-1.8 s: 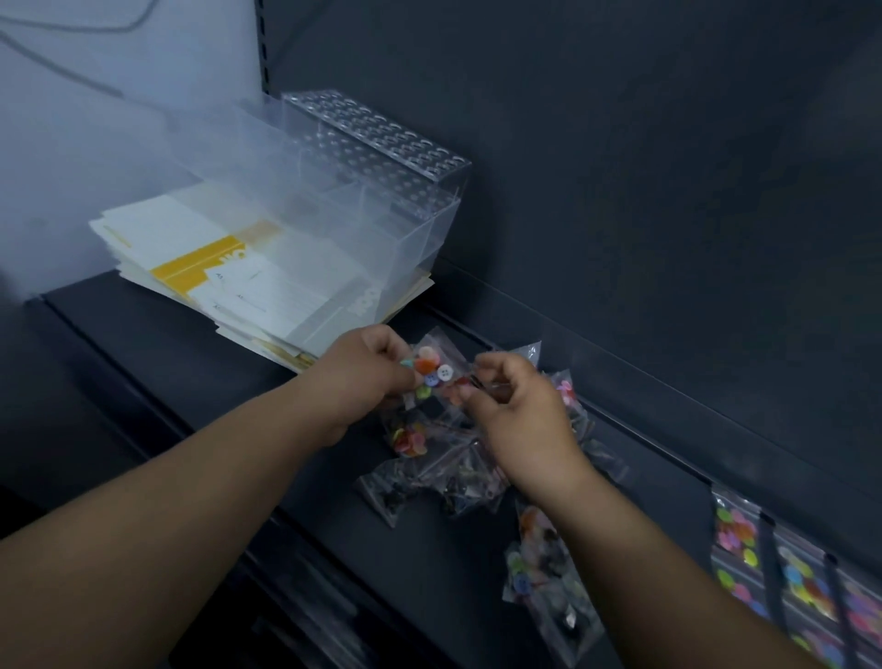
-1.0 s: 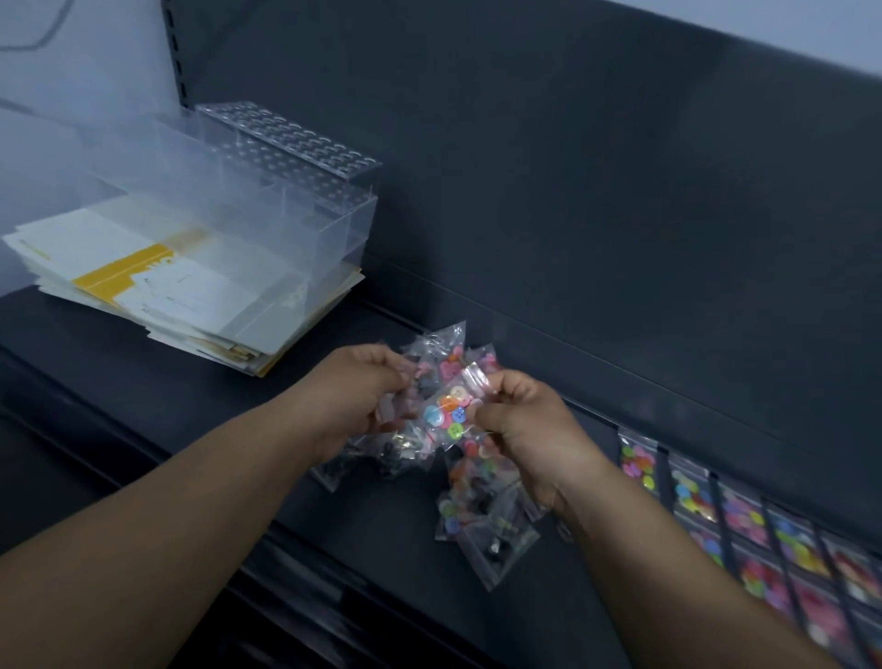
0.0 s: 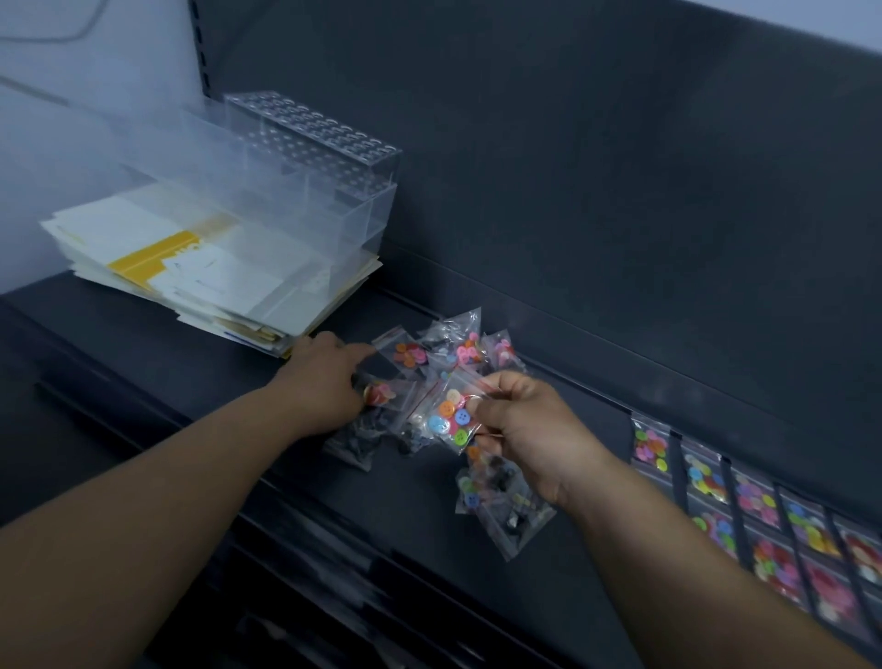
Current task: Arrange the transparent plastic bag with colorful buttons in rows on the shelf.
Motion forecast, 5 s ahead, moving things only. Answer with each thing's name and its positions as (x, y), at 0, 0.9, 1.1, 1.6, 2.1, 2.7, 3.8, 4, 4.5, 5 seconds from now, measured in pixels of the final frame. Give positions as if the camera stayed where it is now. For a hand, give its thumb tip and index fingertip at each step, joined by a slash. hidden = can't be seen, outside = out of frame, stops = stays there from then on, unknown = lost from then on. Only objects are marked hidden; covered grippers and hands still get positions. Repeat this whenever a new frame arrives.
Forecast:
clear bag of blue, orange and green buttons: (452, 412) (546, 451) (620, 499) (865, 657) outside outside outside stops
clear bag of yellow, orange and pink buttons: (382, 396) (509, 427) (611, 462) (833, 591) outside outside outside outside outside outside
left hand: (364, 391)/(373, 342) (505, 419)/(504, 405) (600, 464)/(602, 445) (793, 578)/(797, 554) (849, 634)/(840, 605) outside outside outside outside (865, 655)/(833, 616)
right hand: (463, 403)/(461, 398) (566, 445)/(582, 442) (641, 496)/(661, 496) outside outside outside outside outside outside outside

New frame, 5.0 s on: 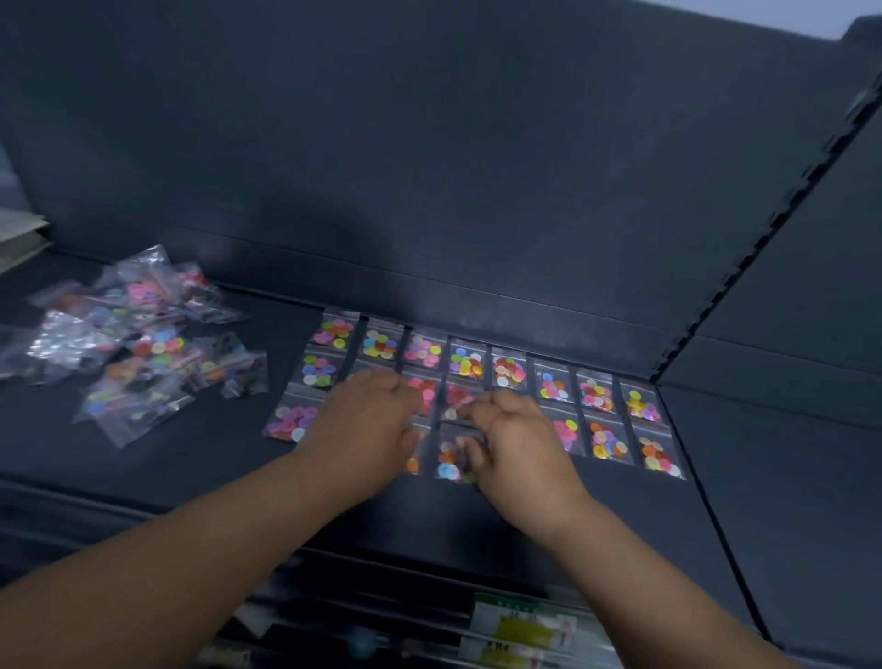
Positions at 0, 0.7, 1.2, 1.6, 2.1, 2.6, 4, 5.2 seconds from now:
clear bag of blue, red and purple buttons: (158, 343) (154, 340) (151, 337) (144, 289) (147, 291) (140, 285) (454, 417) (564, 488)
clear bag of mostly pink buttons: (146, 286) (146, 286) (146, 286) (146, 286) (147, 287) (103, 249) (422, 406) (512, 445)
left hand: (420, 424)/(417, 407) (128, 330)/(138, 321) (122, 330)/(132, 327) (69, 280)/(80, 272) (149, 263)/(145, 265) (98, 241)/(98, 220) (416, 438)/(431, 410) (502, 436)/(508, 428)
right hand: (462, 435)/(455, 407) (204, 355)/(206, 346) (149, 335)/(184, 332) (155, 300)/(153, 292) (160, 284)/(154, 282) (142, 292)/(150, 277) (443, 407)/(447, 398) (575, 495)/(569, 494)

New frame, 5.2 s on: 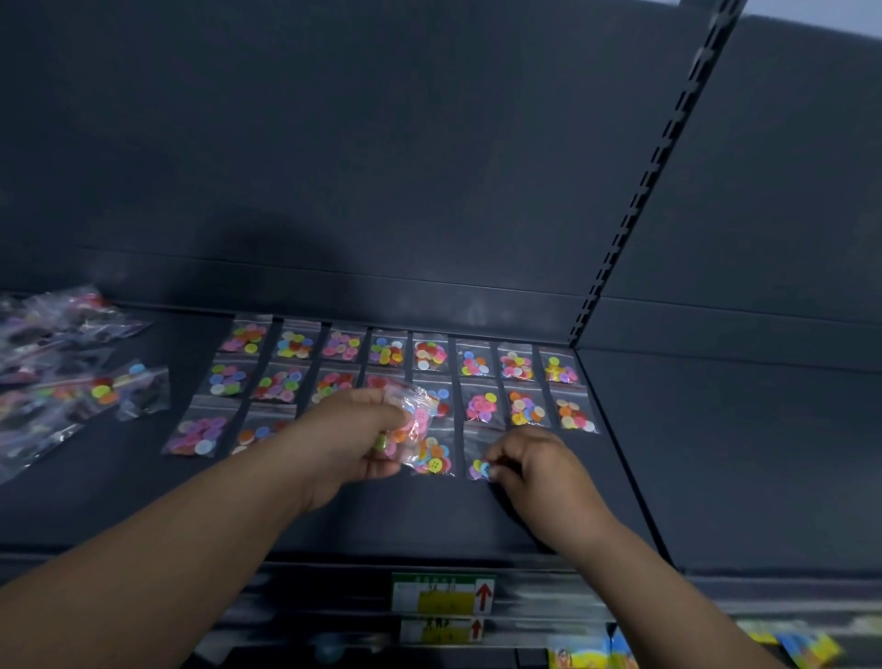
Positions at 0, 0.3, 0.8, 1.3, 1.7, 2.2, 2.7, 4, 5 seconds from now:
clear bag of blue, red and purple buttons: (481, 458) (481, 458) (489, 468) (500, 463) (502, 463) (488, 460) stops
clear bag of mostly pink buttons: (408, 422) (422, 423) (516, 435) (545, 463) (534, 460) (537, 458) stops
clear bag of orange, yellow and blue buttons: (116, 386) (116, 386) (116, 386) (116, 386) (116, 386) (116, 386) hidden (83, 374) (96, 308)
left hand: (407, 416)/(415, 408) (423, 422)/(426, 411) (489, 431)/(489, 423) (501, 477)/(517, 435) (503, 487)/(523, 441) (455, 440)/(464, 385) (172, 382)/(165, 319) (40, 356)/(64, 340) (44, 351)/(40, 353)
right hand: (492, 463)/(486, 463) (490, 448)/(489, 454) (529, 440)/(532, 435) (553, 465)/(546, 456) (542, 462)/(533, 450) (496, 428)/(484, 405) (225, 385)/(219, 345) (104, 381)/(101, 379) (112, 318)/(94, 323)

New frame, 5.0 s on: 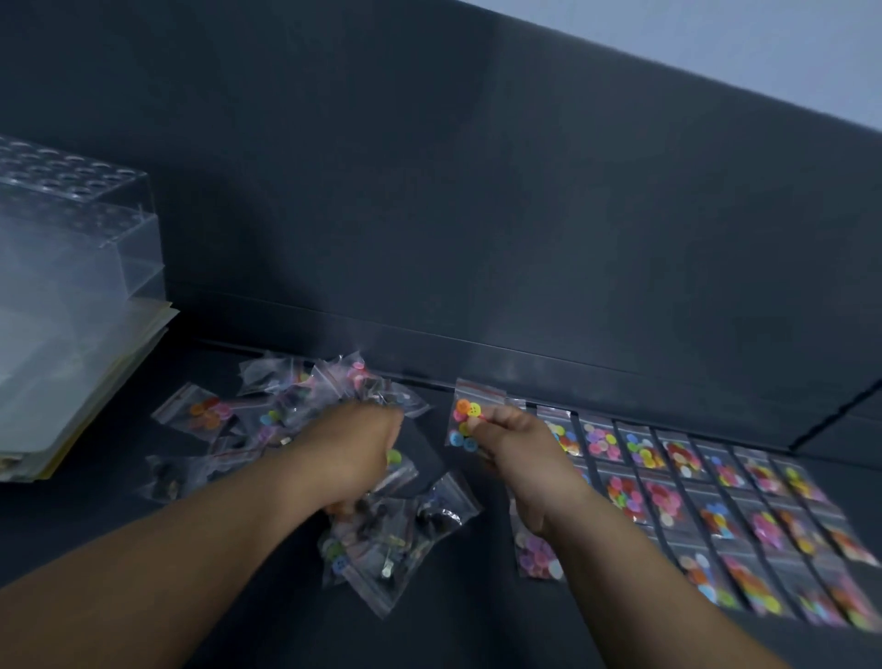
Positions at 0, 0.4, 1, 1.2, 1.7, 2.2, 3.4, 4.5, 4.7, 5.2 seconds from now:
clear bag of orange, yellow and blue buttons: (471, 418) (484, 421) (746, 518) (833, 557) outside outside stops
clear bag of green and pink buttons: (394, 466) (430, 410) (686, 487) (764, 513) (827, 541) (829, 541) (689, 598) (544, 637) (553, 645) (553, 645)
left hand: (372, 444)/(385, 452) (432, 416)/(433, 406) (718, 539)/(717, 506) (799, 567)/(796, 537) (859, 580)/(852, 555) (864, 580)/(853, 554) (698, 618)/(697, 608) (496, 611)/(492, 563) (487, 567)/(485, 526) (349, 513)/(353, 486)
right hand: (459, 421)/(449, 428) (474, 426)/(478, 419) (722, 519)/(729, 509) (815, 563)/(814, 557) outside outside (705, 597)/(738, 615) (556, 628)/(541, 615) (543, 582)/(529, 562) (422, 521)/(407, 501)

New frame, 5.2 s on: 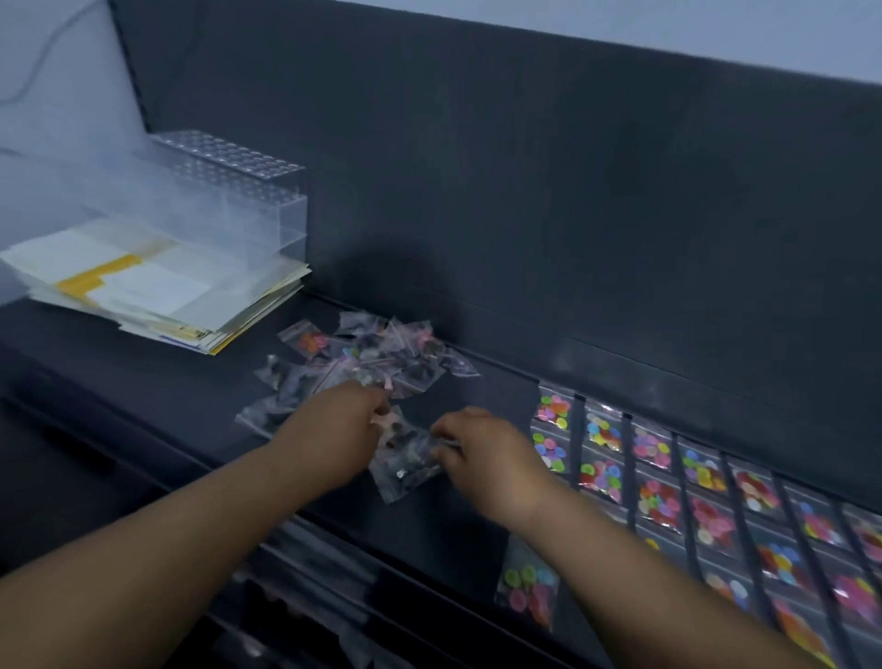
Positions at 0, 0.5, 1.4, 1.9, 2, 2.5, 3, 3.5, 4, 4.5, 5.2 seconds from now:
clear bag of orange, white and green buttons: (387, 419) (395, 426) (359, 387) (357, 360) (361, 360) (376, 339) (385, 336) (471, 387) (550, 491) (565, 518) (615, 541)
clear bag of blue, red, white and green buttons: (368, 452) (368, 452) (374, 469) (383, 387) (384, 385) (388, 366) (419, 349) (498, 417) (625, 538) (597, 623) (594, 627)
left hand: (380, 415)/(390, 401) (383, 417)/(417, 396) (355, 377)/(371, 350) (355, 343)/(355, 344) (358, 342)/(362, 343) (392, 354)/(391, 341) (406, 342)/(403, 329) (479, 415)/(489, 388) (556, 501)/(560, 480) (568, 530)/(573, 519) (611, 541)/(608, 524)
right hand: (432, 436)/(427, 423) (443, 428)/(440, 434) (373, 449)/(361, 427) (380, 373)/(388, 371) (374, 375)/(386, 362) (382, 354)/(413, 324) (379, 361)/(379, 355) (496, 403)/(501, 402) (644, 527)/(660, 539) (629, 599)/(630, 613) (653, 542)/(661, 566)

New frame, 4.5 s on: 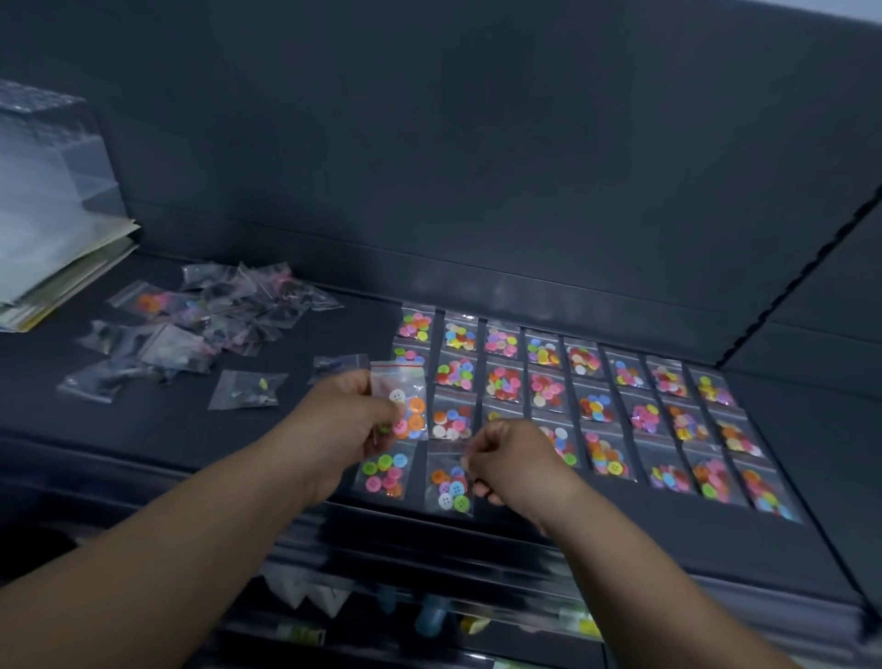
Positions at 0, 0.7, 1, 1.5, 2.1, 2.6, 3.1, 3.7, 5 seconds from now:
clear bag of orange, white and green buttons: (401, 404) (441, 411) (498, 436) (510, 493) (509, 496) hidden hidden hidden hidden
clear bag of orange and pink buttons: (143, 299) (143, 299) (143, 299) (143, 299) (143, 299) (143, 299) (143, 299) hidden (159, 258)
clear bag of purple and blue buttons: hidden hidden hidden hidden hidden hidden hidden (185, 301) (169, 250)
left hand: (405, 413)/(402, 401) (437, 411)/(436, 399) (470, 433)/(469, 418) (456, 481)/(459, 483) (462, 479)/(465, 476) (372, 431)/(374, 382) (203, 342)/(207, 302) (156, 302)/(168, 291) (152, 263)/(160, 239)
right hand: (468, 458)/(465, 467) (466, 403)/(472, 419) (500, 439)/(511, 436) (524, 487)/(533, 485) (522, 487)/(540, 480) (430, 415)/(426, 361) (235, 336)/(239, 301) (196, 332)/(210, 296) (180, 243)/(175, 234)

